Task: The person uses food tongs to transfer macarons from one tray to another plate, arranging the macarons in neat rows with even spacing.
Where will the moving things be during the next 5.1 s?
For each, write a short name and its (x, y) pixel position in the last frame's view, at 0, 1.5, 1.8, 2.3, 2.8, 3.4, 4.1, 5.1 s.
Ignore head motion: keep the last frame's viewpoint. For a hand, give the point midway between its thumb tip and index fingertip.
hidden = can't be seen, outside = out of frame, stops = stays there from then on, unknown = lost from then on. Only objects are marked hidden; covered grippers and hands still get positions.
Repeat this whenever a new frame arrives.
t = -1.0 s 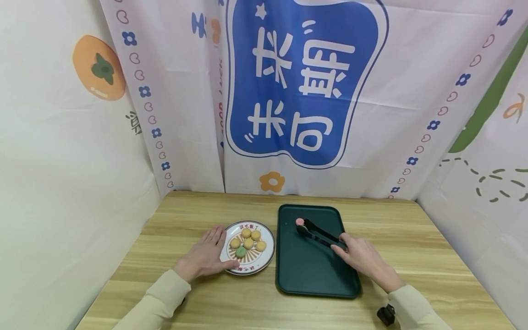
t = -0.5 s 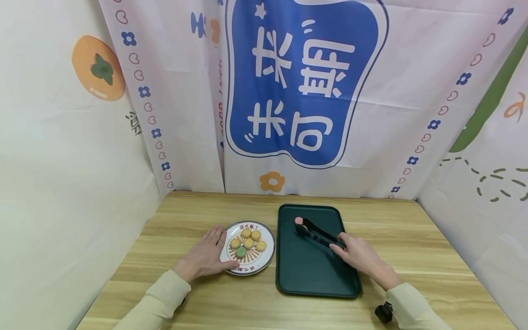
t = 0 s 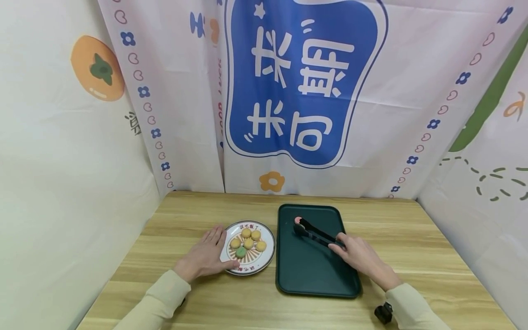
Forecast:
black food tongs: (331, 241) (321, 245) (317, 248) (312, 248) (301, 250) (290, 255) (286, 258) (291, 252)
green macaron: (299, 228) (290, 230) (286, 232) (280, 234) (268, 238) (257, 245) (253, 250) (252, 251)
right hand: (326, 246) (316, 249) (312, 251) (306, 253) (298, 256) (287, 260) (282, 263) (288, 256)

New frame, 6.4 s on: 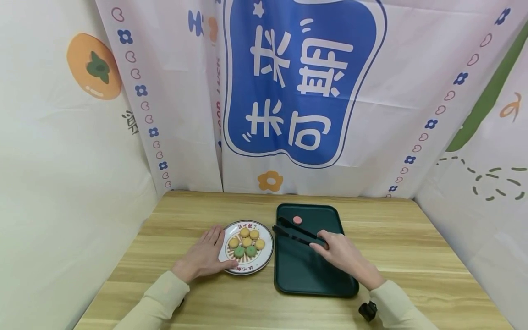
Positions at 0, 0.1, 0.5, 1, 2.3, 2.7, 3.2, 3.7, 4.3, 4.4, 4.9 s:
black food tongs: (312, 239) (314, 239) (317, 236) (321, 232) (322, 228) (323, 230) (323, 229) (322, 229) (319, 234) (318, 235) (312, 241)
pink macaron: (297, 220) (297, 220) (297, 220) (297, 220) (297, 220) (299, 219) (299, 218) (298, 217) (292, 220) (292, 221) (283, 228)
right hand: (307, 244) (307, 242) (311, 239) (316, 235) (317, 233) (318, 233) (319, 234) (318, 235) (315, 239) (314, 240) (308, 247)

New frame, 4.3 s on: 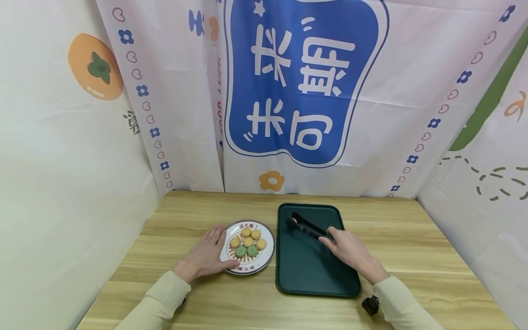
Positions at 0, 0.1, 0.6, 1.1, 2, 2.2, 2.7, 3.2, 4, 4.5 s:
black food tongs: (320, 234) (319, 235) (313, 241) (308, 247) (292, 256) (288, 258) (282, 263) (282, 265) (295, 257) (310, 249)
pink macaron: (294, 220) (293, 221) (284, 228) (278, 234) (260, 245) (255, 248) (249, 253) (248, 257) stops
right hand: (316, 240) (316, 240) (309, 247) (304, 253) (289, 263) (285, 265) (279, 269) (278, 267) (291, 261) (305, 253)

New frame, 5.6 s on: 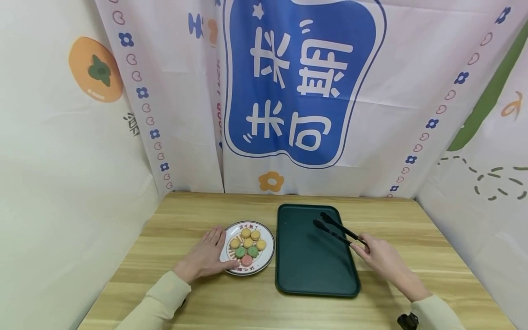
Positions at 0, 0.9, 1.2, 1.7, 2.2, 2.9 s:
black food tongs: (351, 239) (373, 240) (376, 242) (382, 249) (383, 256) (384, 257)
right hand: (346, 244) (368, 246) (372, 247) (378, 254) stops

